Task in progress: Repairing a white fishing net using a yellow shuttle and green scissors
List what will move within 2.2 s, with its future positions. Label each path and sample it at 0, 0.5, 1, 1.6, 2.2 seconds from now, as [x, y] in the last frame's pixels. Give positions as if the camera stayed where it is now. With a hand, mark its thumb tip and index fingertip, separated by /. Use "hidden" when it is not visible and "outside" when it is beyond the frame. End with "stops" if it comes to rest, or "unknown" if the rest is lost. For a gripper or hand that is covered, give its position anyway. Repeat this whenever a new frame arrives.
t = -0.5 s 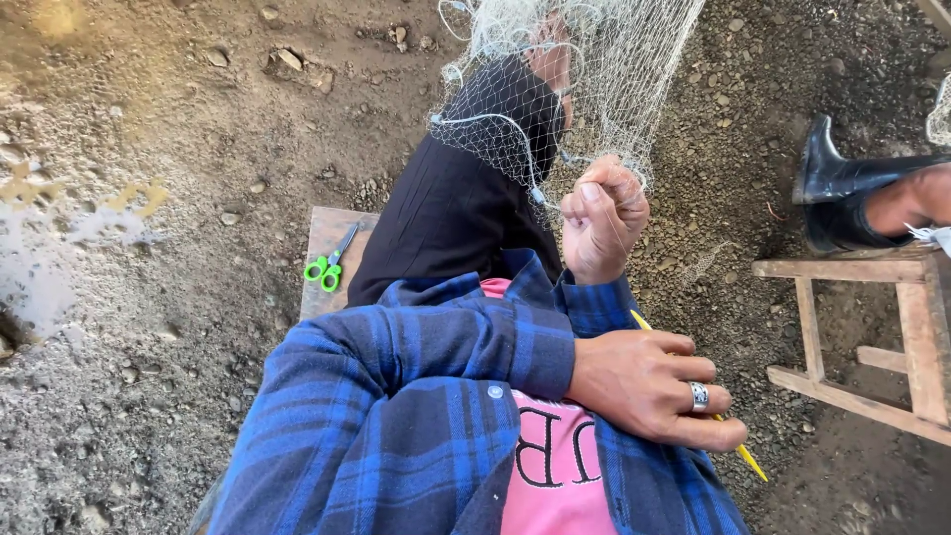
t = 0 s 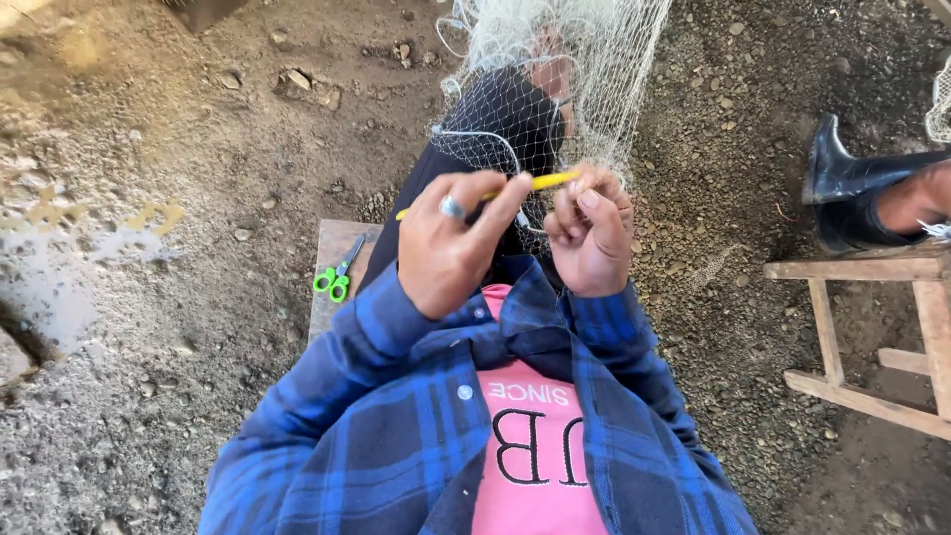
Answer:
yellow netting shuttle: [487, 195] [497, 208] [569, 186] [568, 163] [491, 174]
white fishing net: [572, 77] [572, 71] [575, 62] [566, 52] [569, 54]
left hand: [504, 204]/[530, 185] [501, 216]/[532, 209] [560, 208]/[586, 193] [559, 182]/[577, 155] [511, 173]/[529, 160]
right hand: [582, 193]/[577, 192] [582, 199]/[583, 194] [581, 188]/[582, 190] [563, 182]/[564, 177] [573, 185]/[571, 181]

